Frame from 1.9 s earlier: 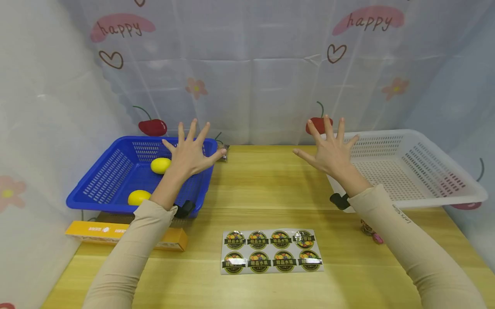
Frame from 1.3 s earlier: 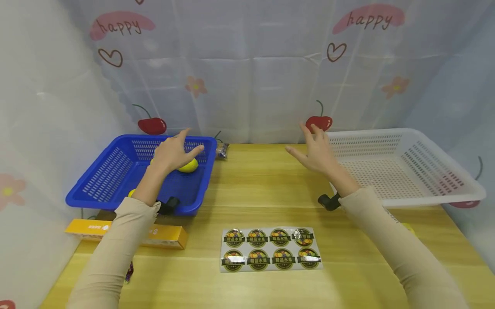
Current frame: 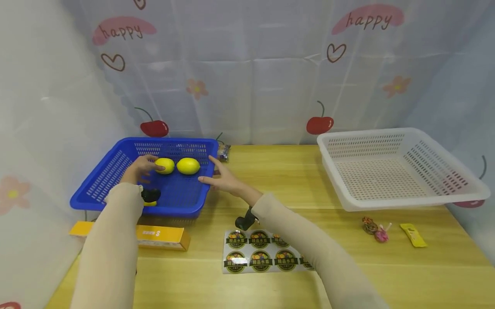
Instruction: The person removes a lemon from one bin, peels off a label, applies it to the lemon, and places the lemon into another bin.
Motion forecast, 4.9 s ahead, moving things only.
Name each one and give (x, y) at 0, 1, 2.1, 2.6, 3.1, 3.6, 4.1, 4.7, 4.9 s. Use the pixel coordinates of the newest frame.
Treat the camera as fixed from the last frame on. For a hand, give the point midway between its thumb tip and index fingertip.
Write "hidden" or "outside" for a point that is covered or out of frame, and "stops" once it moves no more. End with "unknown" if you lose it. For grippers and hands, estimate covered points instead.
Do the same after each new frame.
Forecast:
yellow lemon: (164, 166) (166, 167) (183, 150) (224, 151) (255, 167) (266, 188) stops
left hand: (165, 163) (166, 165) (187, 149) (229, 151) (261, 167) (271, 188) (272, 192) (268, 187) (272, 199)
right hand: (208, 166) (208, 167) (228, 175) (270, 192) (291, 217) (297, 232) (299, 235) stops

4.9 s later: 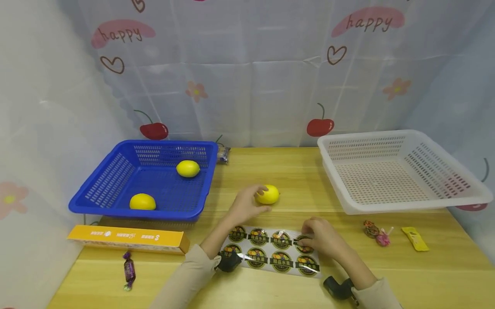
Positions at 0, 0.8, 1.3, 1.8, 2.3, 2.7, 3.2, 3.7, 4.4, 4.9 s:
yellow lemon: (268, 195) (268, 195) (268, 195) (267, 193) (261, 174) (264, 167) (264, 167) (269, 169) stops
round fruit label: (304, 244) (305, 237) (299, 201) (293, 187) (283, 174) (272, 165) (265, 169) (269, 171) stops
left hand: (273, 202) (282, 245) (267, 194) (272, 193) (266, 167) (264, 157) (264, 158) (268, 160) (273, 158) (265, 164)
right hand: (303, 240) (310, 234) (302, 199) (297, 184) (288, 170) (276, 163) (268, 168) (268, 168) (274, 160) (277, 169)

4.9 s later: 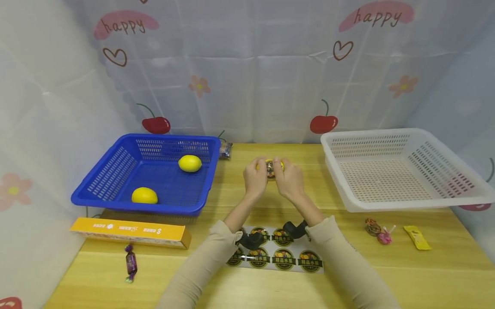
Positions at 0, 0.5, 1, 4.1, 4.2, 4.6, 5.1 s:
yellow lemon: (273, 168) (271, 176) (271, 163) (343, 159) stops
yellow lemon: (145, 197) (145, 197) (145, 197) hidden (154, 190) (163, 157) (207, 150)
round fruit label: (271, 169) (271, 173) (272, 160) (341, 155) stops
right hand: (279, 166) (275, 167) (279, 156) (348, 155) (349, 154) (356, 144) (341, 152)

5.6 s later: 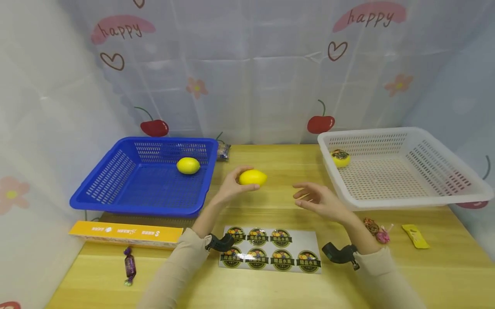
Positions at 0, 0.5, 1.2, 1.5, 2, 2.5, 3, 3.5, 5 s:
yellow lemon: (253, 179) (265, 192) (262, 188) (260, 185) (252, 178) (252, 178) (252, 178) (253, 175) (267, 168)
round fruit label: (281, 238) (281, 238) (280, 237) (279, 238) (279, 239) (279, 234) (289, 211) (287, 197) (269, 170)
left hand: (258, 177) (271, 190) (264, 187) (262, 185) (268, 211) (267, 240) (257, 184) (259, 173) (267, 155)
right hand: (296, 195) (282, 226) (284, 235) (284, 236) (286, 238) (288, 233) (294, 210) (294, 196) (272, 165)

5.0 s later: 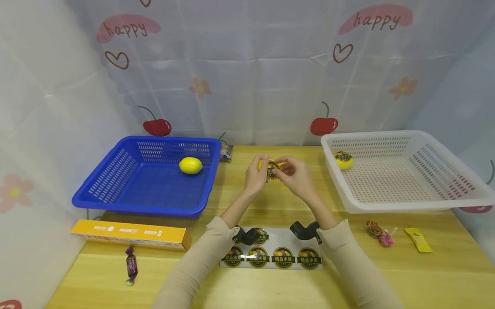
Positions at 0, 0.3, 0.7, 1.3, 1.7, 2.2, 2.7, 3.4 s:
yellow lemon: (270, 169) (272, 167) (278, 169) (277, 168) (279, 168) (322, 144) (368, 131) (367, 151)
round fruit label: (272, 171) (272, 169) (277, 170) (277, 168) (275, 167) (323, 143) (370, 130) (367, 148)
left hand: (270, 156) (270, 155) (274, 159) (273, 158) (271, 158) (222, 144) (178, 130) (190, 158)
right hand: (276, 167) (279, 162) (279, 158) (285, 162) (281, 157) (326, 135) (374, 121) (368, 143)

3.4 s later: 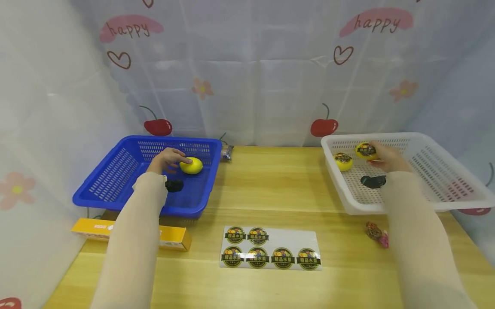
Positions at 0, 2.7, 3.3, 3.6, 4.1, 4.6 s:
yellow lemon: (367, 152) (359, 163) stops
yellow lemon: (191, 166) (251, 161) (269, 181) (268, 186) stops
left hand: (191, 158) (256, 161) (272, 180) (272, 185) (264, 181) (255, 227)
right hand: (368, 145) (358, 150) (306, 176) (280, 210) (274, 233) (280, 237)

